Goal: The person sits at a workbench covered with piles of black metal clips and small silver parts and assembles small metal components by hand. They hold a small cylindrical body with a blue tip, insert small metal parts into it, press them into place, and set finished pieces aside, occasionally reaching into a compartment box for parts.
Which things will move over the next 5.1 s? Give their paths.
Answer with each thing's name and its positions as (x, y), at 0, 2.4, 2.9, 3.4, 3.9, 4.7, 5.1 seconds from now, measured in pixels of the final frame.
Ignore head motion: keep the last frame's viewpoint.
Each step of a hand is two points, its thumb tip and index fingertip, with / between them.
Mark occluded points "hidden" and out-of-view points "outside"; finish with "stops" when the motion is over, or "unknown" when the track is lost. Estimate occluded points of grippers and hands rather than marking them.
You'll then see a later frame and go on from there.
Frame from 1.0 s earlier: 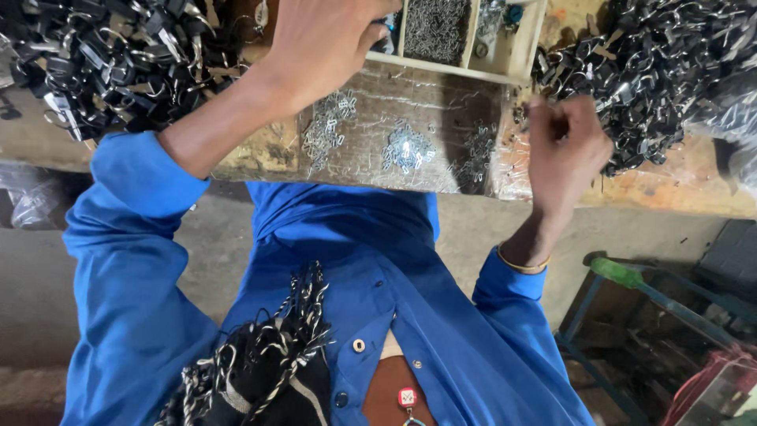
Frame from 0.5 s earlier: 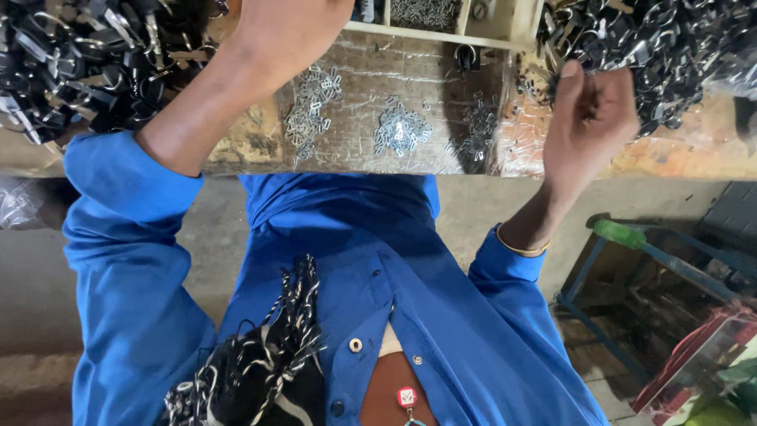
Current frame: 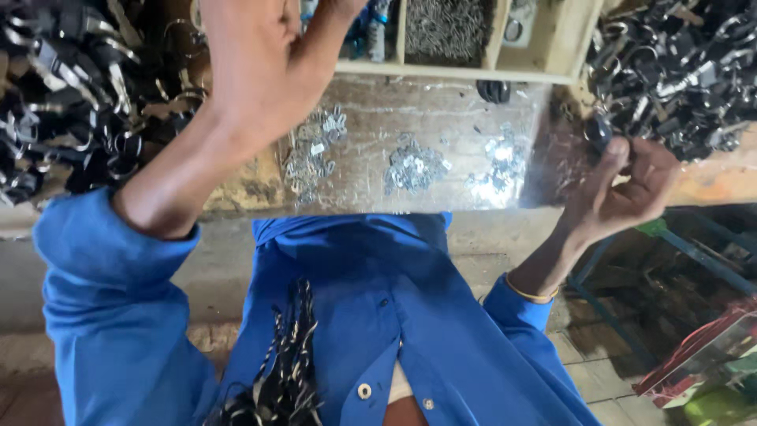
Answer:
small metal lock cylinder with blue tip: hidden hidden hidden hidden (445, 41) (453, 17) (455, 19)
black-headed keys on a ring: (597, 128) (484, 116) stops
right hand: (634, 124)/(646, 131) (395, 229)/(398, 222) (406, 239)/(411, 230) (493, 45)/(491, 54) (472, 33)/(467, 20) (493, 10)/outside outside

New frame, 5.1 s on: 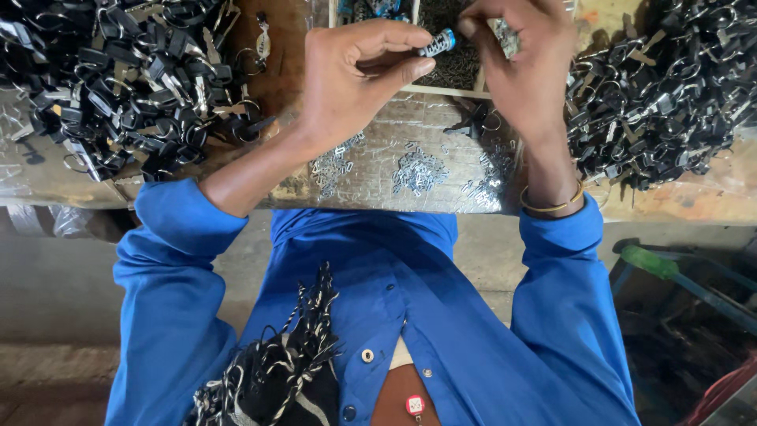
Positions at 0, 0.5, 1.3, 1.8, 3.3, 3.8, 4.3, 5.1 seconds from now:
left hand: (425, 62)/(427, 36) (427, 65)/(425, 40) (429, 62)/(424, 40) (428, 62)/(427, 42) (413, 62)/(408, 57) (421, 59)/(418, 43) stops
right hand: (475, 25)/(477, 26) (447, 42)/(450, 41) (451, 45)/(455, 35) (435, 49)/(438, 38) unknown

